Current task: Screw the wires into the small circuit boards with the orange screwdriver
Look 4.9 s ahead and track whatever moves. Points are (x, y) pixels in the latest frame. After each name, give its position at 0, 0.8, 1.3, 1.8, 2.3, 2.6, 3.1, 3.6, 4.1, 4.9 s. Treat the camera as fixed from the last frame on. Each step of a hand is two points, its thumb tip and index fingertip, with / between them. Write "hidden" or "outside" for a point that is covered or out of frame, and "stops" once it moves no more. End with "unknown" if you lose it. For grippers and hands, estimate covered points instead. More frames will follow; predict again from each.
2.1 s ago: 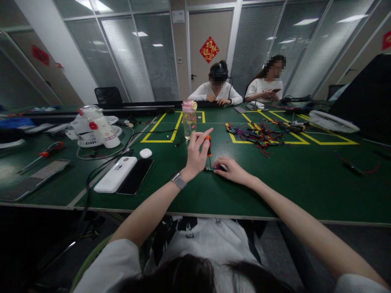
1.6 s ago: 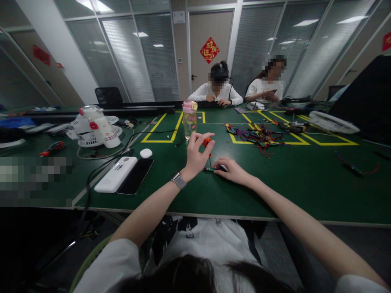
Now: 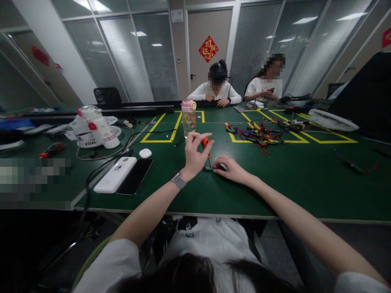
left hand: (212, 141)/(211, 135) (205, 140)/(212, 131) (207, 140)/(212, 129) (205, 140)/(213, 131) (207, 139)/(213, 131) (214, 142)/(213, 135) (213, 142)/(213, 136) (212, 141)/(213, 134) (214, 142)/(215, 135) (208, 141)/(214, 130)

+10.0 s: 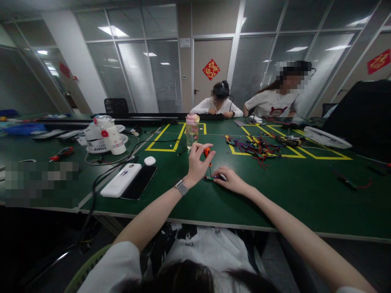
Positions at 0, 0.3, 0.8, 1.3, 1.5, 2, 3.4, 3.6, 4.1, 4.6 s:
left hand: (213, 151)/(212, 145) (209, 149)/(211, 143) (210, 150)/(211, 143) (211, 150)/(211, 143) (208, 149)/(212, 142) (204, 149)/(210, 141) (206, 149)/(211, 141) (212, 151)/(213, 146) stops

